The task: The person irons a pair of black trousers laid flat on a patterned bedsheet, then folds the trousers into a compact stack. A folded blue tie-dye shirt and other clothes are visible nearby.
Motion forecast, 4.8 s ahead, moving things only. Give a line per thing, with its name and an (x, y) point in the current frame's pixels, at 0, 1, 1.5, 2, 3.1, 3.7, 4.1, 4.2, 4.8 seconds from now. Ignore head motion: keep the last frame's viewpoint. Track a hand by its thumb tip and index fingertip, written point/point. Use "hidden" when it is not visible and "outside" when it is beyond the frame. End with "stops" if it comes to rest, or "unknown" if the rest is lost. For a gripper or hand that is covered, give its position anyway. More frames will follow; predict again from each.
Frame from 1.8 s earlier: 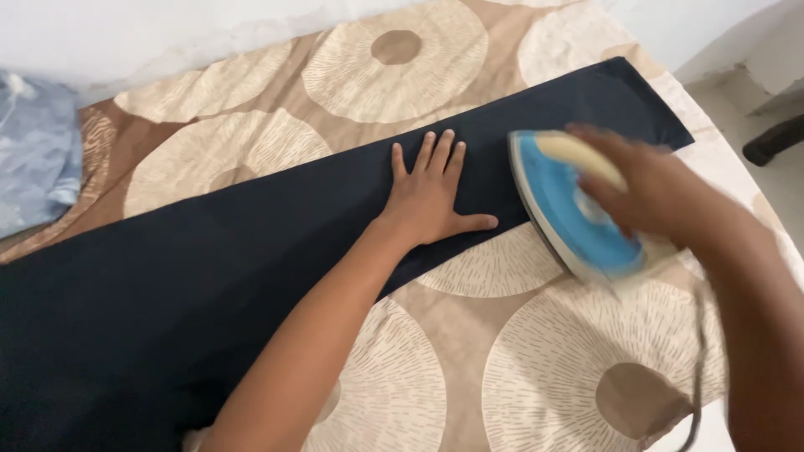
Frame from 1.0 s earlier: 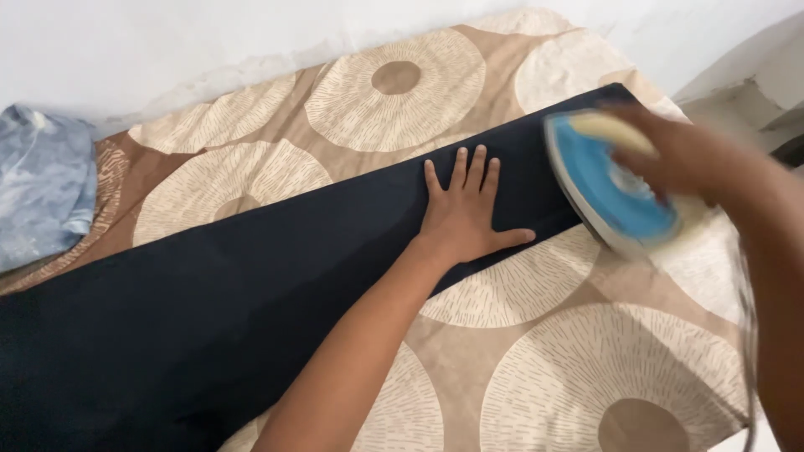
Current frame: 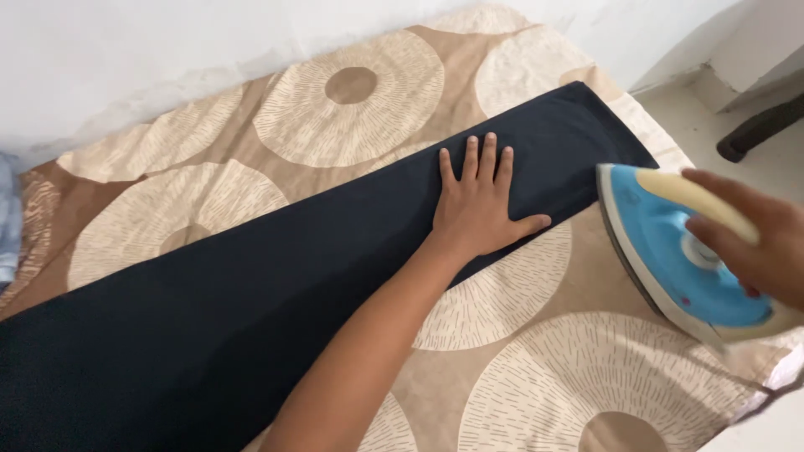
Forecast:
blue and cream clothes iron: (691, 254) (619, 257) (545, 190) (516, 219) (399, 217) (380, 251) (406, 376) (420, 442) (299, 320)
left hand: (546, 220)/(505, 144) (516, 178)/(496, 142) (407, 243)/(384, 190) (309, 273)/(291, 225) (220, 312)/(219, 272) (214, 316)/(208, 277) (210, 320)/(205, 281) (210, 319)/(205, 281) (199, 315)/(192, 279)
right hand: (685, 221)/(687, 171) (605, 234)/(606, 179) (525, 156)/(526, 107) (497, 193)/(502, 139) (370, 191)/(373, 135) (349, 231)/(357, 175) (389, 358)/(378, 280) (415, 422)/(404, 339) (259, 302)/(256, 231)

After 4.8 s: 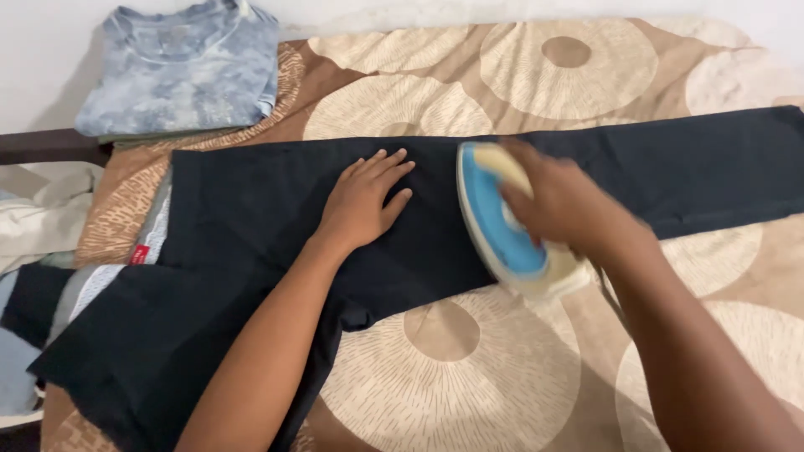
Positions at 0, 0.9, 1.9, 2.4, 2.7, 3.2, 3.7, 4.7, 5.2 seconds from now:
blue and cream clothes iron: (518, 218) (500, 300) (487, 349) (390, 200) (438, 353) (389, 183) (471, 285) (504, 186) (637, 382)
left hand: (407, 193)/(410, 163) (394, 183)/(395, 150) (322, 188)/(312, 151) (313, 184)/(311, 151) (315, 186)/(311, 152) (320, 184)/(310, 149) (379, 212)/(376, 161) (447, 252)/(429, 194) (455, 286)/(429, 199)
right hand: (500, 188)/(506, 135) (485, 285)/(481, 220) (478, 337)/(469, 274) (362, 169)/(362, 121) (417, 312)/(406, 242) (364, 145)/(370, 104) (466, 271)/(470, 214) (489, 143)/(504, 109) (627, 364)/(631, 302)

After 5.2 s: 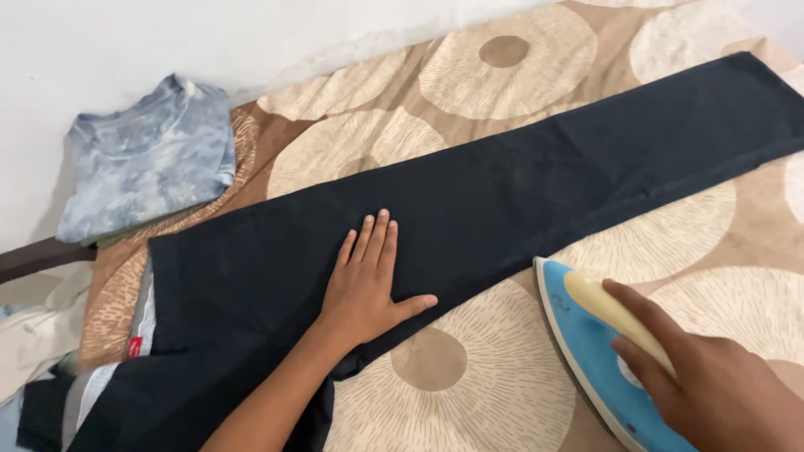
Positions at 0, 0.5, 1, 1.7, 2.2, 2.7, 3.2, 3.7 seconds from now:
blue and cream clothes iron: (622, 358) (535, 203) (760, 374) outside (486, 248) (733, 148) (672, 166) (473, 216)
black trousers: (421, 232) (421, 232) (417, 233) (433, 223) (445, 235) stops
left hand: (431, 301)/(387, 223) (428, 295)/(390, 221) (527, 282)/(535, 233) (630, 207)/(633, 211) (432, 244)/(415, 214) (472, 267)/(455, 224) (492, 257)/(468, 210) (353, 210)/(330, 187)
right hand: (607, 342)/(602, 278) (515, 166)/(515, 124) (759, 364)/(757, 302) outside (486, 237)/(481, 180) (725, 104)/(736, 68) (652, 130)/(655, 96) (467, 183)/(454, 152)

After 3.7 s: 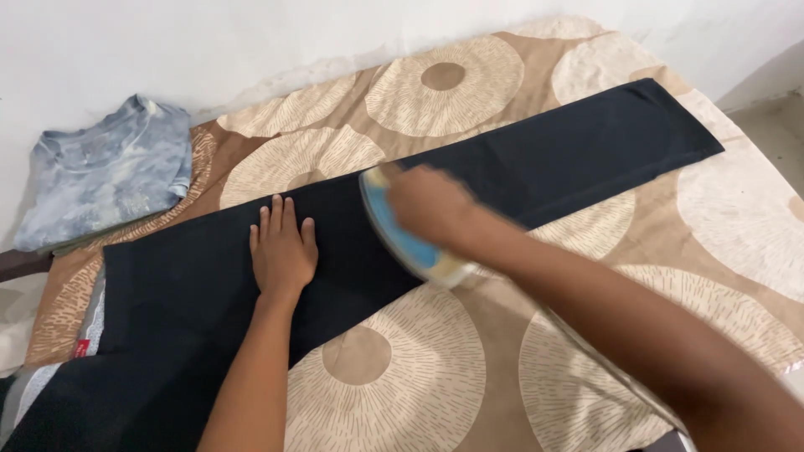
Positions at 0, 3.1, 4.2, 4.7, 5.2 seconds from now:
black trousers: (364, 245) (320, 264) (243, 293) (248, 290) outside
left hand: (307, 219)/(287, 197) outside outside (22, 423)/outside outside

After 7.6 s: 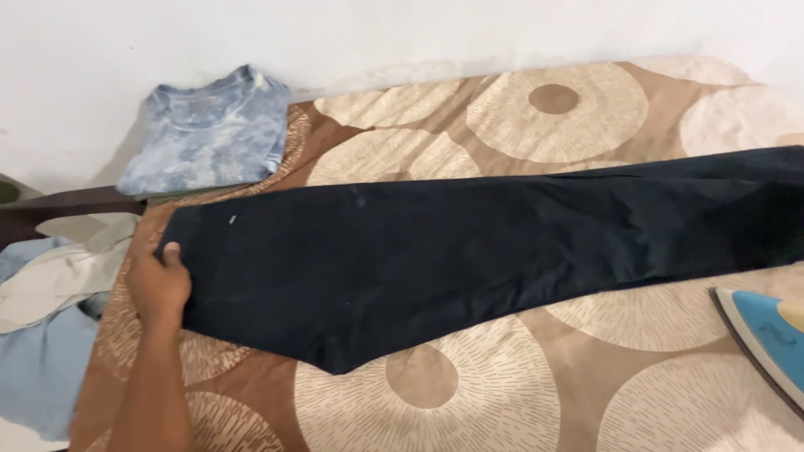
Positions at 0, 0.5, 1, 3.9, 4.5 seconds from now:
black trousers: (459, 251) (459, 257) (452, 252) (473, 252) (406, 258)
left hand: (175, 245)/(161, 250) (169, 250)/(149, 252) (507, 329)/(509, 296) (415, 263)/(430, 258) (458, 214)/(456, 196)

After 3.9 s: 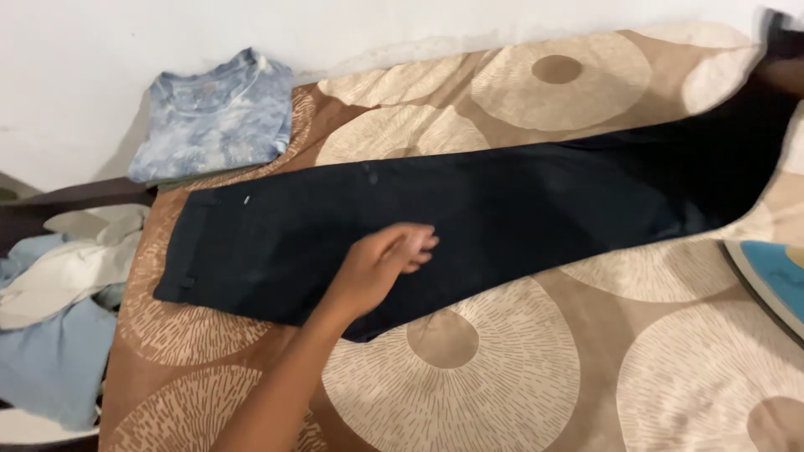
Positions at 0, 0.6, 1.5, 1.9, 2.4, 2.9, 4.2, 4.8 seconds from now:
black trousers: (471, 226) (407, 230) (395, 234) (398, 232) (398, 232) (398, 232) (412, 234) (454, 236)
left hand: (416, 235)/(430, 232) (456, 188)/(452, 171) (441, 212)/(428, 191) (468, 202)/(452, 156) (481, 228)/(466, 186) (451, 202)/(454, 187) (453, 195)/(454, 191) (651, 218)/(655, 181)
right hand: (733, 50)/(747, 26) (542, 274)/(533, 228) (552, 198)/(561, 153) (534, 192)/(552, 144) (544, 181)/(557, 144) (590, 177)/(612, 160) (523, 255)/(543, 177) unknown

